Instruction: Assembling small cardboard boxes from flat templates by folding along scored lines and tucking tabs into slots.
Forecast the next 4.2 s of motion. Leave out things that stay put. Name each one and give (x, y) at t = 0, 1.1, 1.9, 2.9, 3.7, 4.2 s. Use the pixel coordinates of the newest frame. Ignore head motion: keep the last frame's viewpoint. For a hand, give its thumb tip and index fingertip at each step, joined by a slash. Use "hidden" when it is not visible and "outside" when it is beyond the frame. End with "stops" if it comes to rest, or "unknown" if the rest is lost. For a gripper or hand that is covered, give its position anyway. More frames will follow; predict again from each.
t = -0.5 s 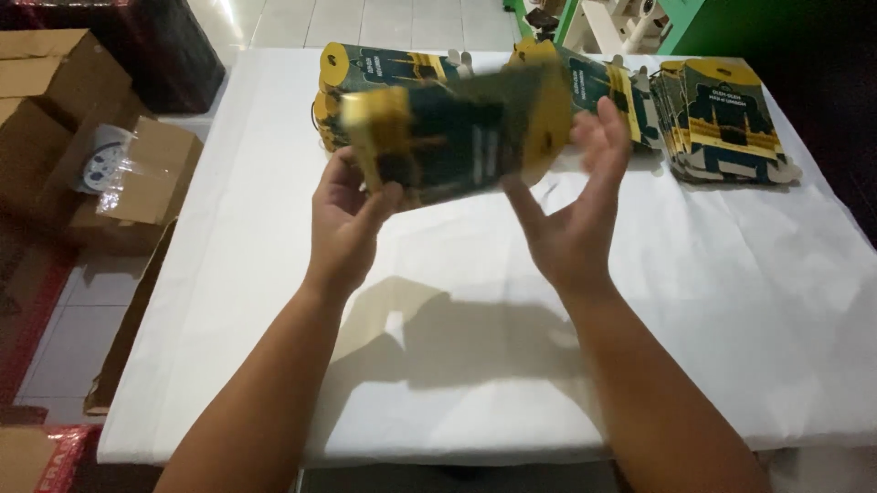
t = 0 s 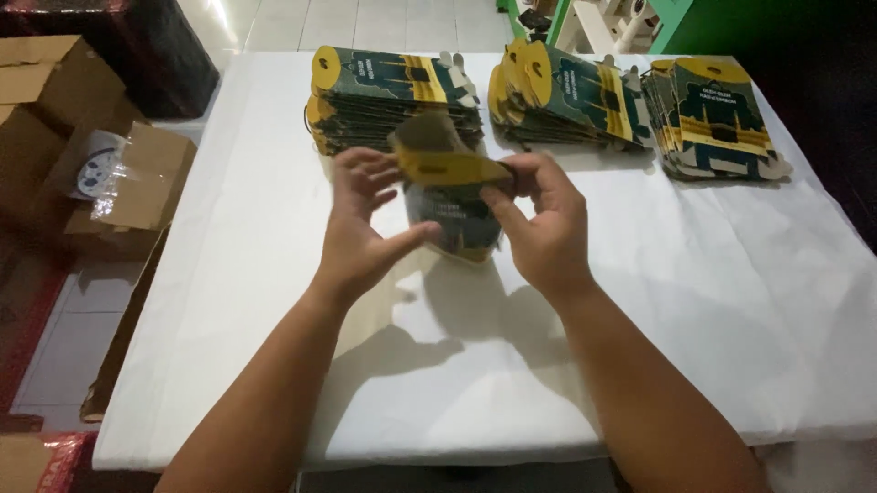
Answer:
green and yellow cardboard box: (452, 192) (441, 209) (438, 213) (439, 220) (449, 221) (436, 214)
left hand: (444, 232)/(381, 156) (459, 254)/(398, 149) (437, 219)/(435, 204) (418, 211)/(401, 205) (430, 201)/(437, 190) (411, 232)/(392, 175)
right hand: (485, 192)/(498, 167) (492, 234)/(484, 187) (457, 223)/(448, 202) (473, 206)/(482, 199) (479, 200)/(485, 179) (469, 219)/(484, 174)

